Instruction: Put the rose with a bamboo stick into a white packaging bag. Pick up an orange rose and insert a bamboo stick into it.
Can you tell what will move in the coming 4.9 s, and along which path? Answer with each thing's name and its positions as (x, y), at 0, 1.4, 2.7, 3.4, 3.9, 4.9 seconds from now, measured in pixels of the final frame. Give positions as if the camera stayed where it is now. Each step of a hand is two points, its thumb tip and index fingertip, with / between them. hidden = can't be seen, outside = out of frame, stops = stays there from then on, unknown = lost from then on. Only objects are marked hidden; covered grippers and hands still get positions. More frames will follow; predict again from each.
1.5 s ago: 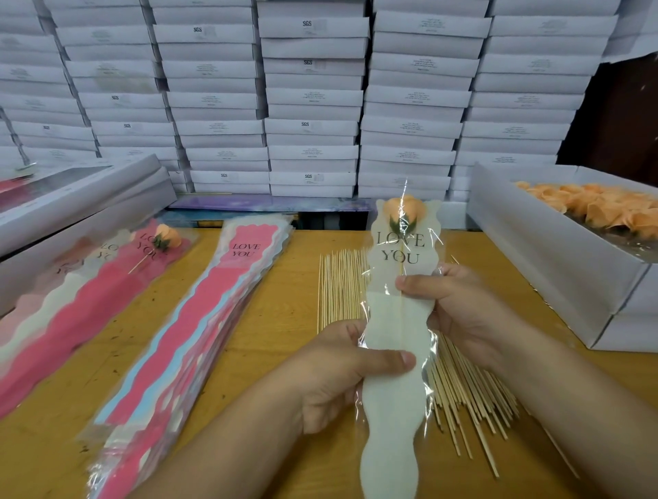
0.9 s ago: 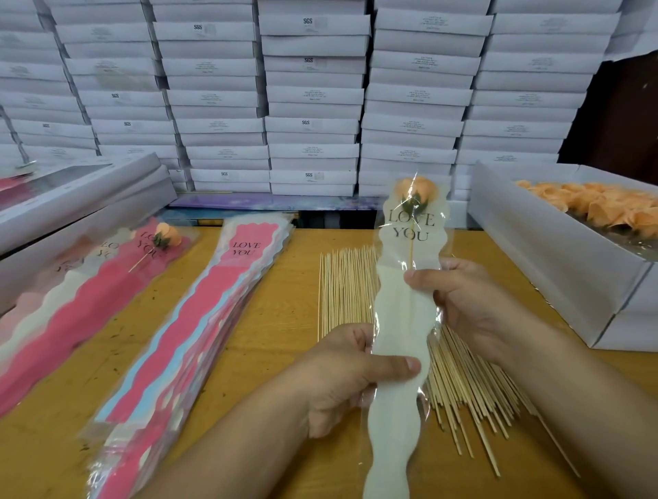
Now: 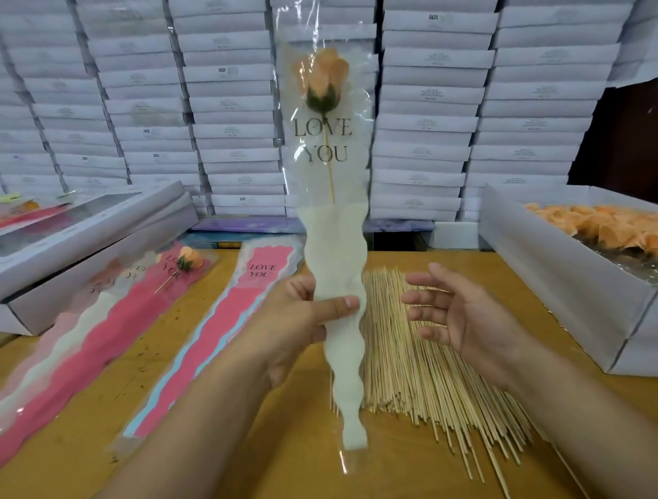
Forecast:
white packaging bag with a rose: (335, 242) (92, 329) (100, 322) stops
left hand: (354, 306)/(356, 292) (95, 347)/(69, 325) (341, 320)/(332, 306) unknown
right hand: (432, 264)/(402, 277) (423, 279)/(404, 281) (443, 274)/(437, 267) unknown

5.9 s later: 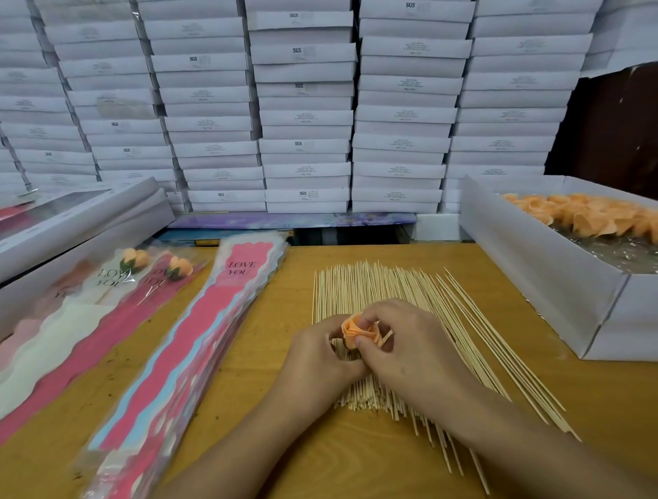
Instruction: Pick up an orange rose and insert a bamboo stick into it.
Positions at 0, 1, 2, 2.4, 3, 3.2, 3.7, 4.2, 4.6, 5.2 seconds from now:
orange rose head: (360, 331) (329, 314) (313, 305) (300, 296) (276, 287) (274, 287) (275, 290) (277, 290) (282, 292) (265, 292)
bamboo stick: hidden (501, 350) (484, 338) (450, 317) (421, 349) (418, 358) (414, 359) (410, 361) (397, 357) (394, 347)
left hand: (367, 356)/(375, 332) (350, 326)/(333, 312) (335, 311)/(320, 303) (321, 299)/(318, 300) (292, 289)/(304, 292) (289, 289)/(300, 290) (289, 289)/(299, 292) (292, 291)/(303, 292) (296, 294)/(306, 295) (278, 291)/(288, 289)
right hand: (351, 335)/(350, 328) (475, 332)/(489, 335) (465, 316)/(485, 335) (440, 324)/(434, 311) (405, 346)/(397, 351) (406, 358)/(403, 370) (400, 357)/(398, 370) (397, 359)/(394, 368) (389, 354)/(387, 369) (385, 349)/(387, 356)

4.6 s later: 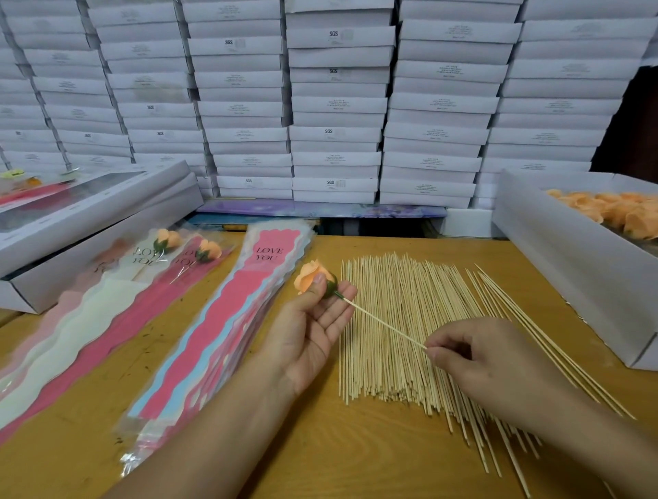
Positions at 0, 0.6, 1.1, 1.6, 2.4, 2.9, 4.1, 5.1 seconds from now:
orange rose head: (315, 279) (297, 277) (298, 278) (300, 278) (301, 266) (345, 219) (434, 165) (428, 170)
bamboo stick: (432, 351) (429, 341) (430, 339) (431, 341) (420, 353) (412, 353) (448, 321) (448, 323)
pink packaging bag: (220, 311) (220, 311) (220, 311) (220, 311) (220, 311) (220, 311) (215, 308) (206, 313)
left hand: (329, 281)/(339, 283) (310, 278)/(320, 276) (312, 278)/(321, 275) (312, 279)/(321, 276) (315, 262)/(326, 267) (330, 244)/(344, 273) (221, 294)/(207, 300) (212, 289)/(213, 288)
right hand: (423, 348)/(421, 362) (420, 342)/(423, 350) (424, 339)/(424, 348) (428, 334)/(425, 348) (415, 351)/(416, 375) (418, 388)/(402, 382) (447, 337)/(427, 326) (448, 341)/(426, 327)

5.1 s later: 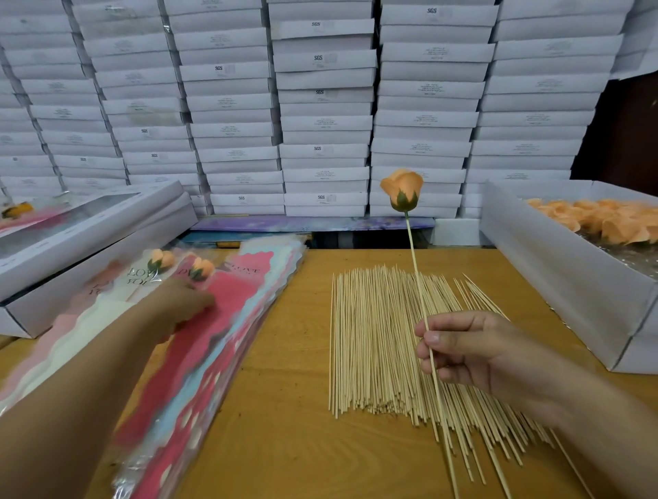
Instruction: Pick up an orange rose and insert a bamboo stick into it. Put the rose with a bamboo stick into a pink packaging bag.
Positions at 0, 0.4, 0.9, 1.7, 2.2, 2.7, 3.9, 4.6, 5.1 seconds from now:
orange rose head: (403, 189) (391, 209) (401, 217) (360, 218) (399, 198) (381, 209) (467, 71) (432, 83) (407, 123)
bamboo stick: (428, 334) (424, 342) (428, 349) (418, 354) (434, 341) (428, 350) (448, 202) (430, 211) (399, 257)
pink packaging bag: (198, 331) (270, 354) (387, 411) (383, 414) (384, 441) (383, 455) (378, 474) (378, 479) (389, 476)
left hand: (205, 308)/(206, 307) (277, 309)/(275, 302) (387, 423)/(395, 359) (374, 311)/(370, 300) (381, 333)/(387, 327) (381, 335)/(384, 330) (396, 366)/(380, 348) (391, 363)/(376, 342) (385, 350)/(375, 334)
right hand: (428, 352)/(409, 339) (420, 354)/(404, 348) (420, 345)/(405, 333) (415, 369)/(401, 362) (426, 342)/(412, 333) (421, 349)/(406, 338) (443, 184)/(442, 183) (425, 207)/(420, 207) (392, 247)/(391, 247)

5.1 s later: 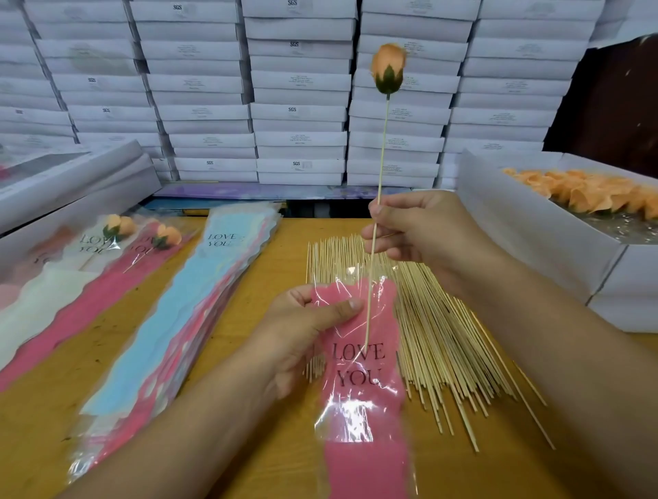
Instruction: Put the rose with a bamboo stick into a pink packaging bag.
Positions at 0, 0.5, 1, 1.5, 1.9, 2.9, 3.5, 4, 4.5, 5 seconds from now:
orange rose head: (389, 68) (384, 90) (367, 116) (397, 122) (376, 174) (354, 223) (357, 236) (364, 252) (339, 277) (338, 287)
bamboo stick: (376, 218) (363, 241) (357, 263) (373, 278) (355, 323) (362, 355) (359, 364) (360, 374) (342, 395) (324, 402)
pink packaging bag: (363, 432) (353, 429) (352, 427) (353, 437) (348, 434) (355, 432) (351, 432) (350, 436) (338, 439) (330, 437)
left hand: (360, 313)/(350, 299) (363, 306)/(351, 294) (362, 309)/(348, 291) (370, 318)/(356, 299) (364, 311)/(353, 293) (367, 310)/(357, 295) (366, 311)/(359, 299) (369, 320)/(359, 303) (356, 294)/(353, 296) (346, 288)/(351, 290)
right hand: (369, 208)/(368, 209) (359, 226)/(358, 225) (350, 235)/(347, 245) (377, 198)/(376, 202) (355, 252)/(354, 257) (348, 258)/(348, 271) (354, 250)/(360, 259) (367, 238)/(357, 232) (344, 261)/(338, 257) (343, 253)/(328, 256)

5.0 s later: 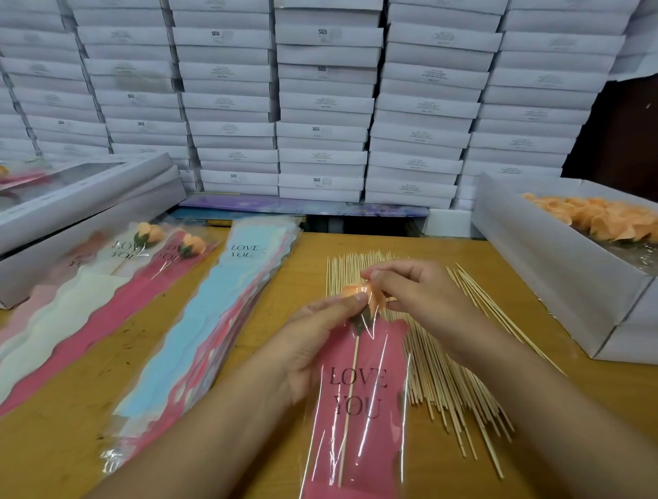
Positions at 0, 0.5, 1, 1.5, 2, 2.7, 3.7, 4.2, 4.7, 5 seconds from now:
orange rose head: (363, 303) (363, 320) (370, 321) (359, 312) (365, 307) (412, 264) (397, 230) (426, 224) (387, 194) (337, 171)
bamboo stick: (347, 417) (347, 426) (359, 425) (360, 418) (369, 416) (416, 363) (406, 314) (423, 297) (387, 267) (328, 219)
pink packaging bag: (355, 453) (355, 451) (366, 443) (370, 432) (379, 429) (427, 388) (411, 350) (423, 342) (390, 316) (316, 289)
left hand: (373, 305)/(376, 308) (375, 302)/(364, 299) (384, 298)/(374, 292) (370, 293)/(361, 280) (379, 278)/(363, 266) (415, 353)/(417, 359) (422, 351)/(421, 339) (431, 379)/(440, 365) (398, 347)/(393, 331) (326, 274)/(331, 270)
right hand: (370, 271)/(354, 274) (369, 271)/(356, 278) (384, 269)/(372, 269) (366, 306)/(365, 315) (359, 337)/(353, 328) (413, 282)/(400, 280) (404, 299)/(393, 294) (422, 288)/(412, 278) (438, 262)/(415, 276) (440, 274)/(417, 280)

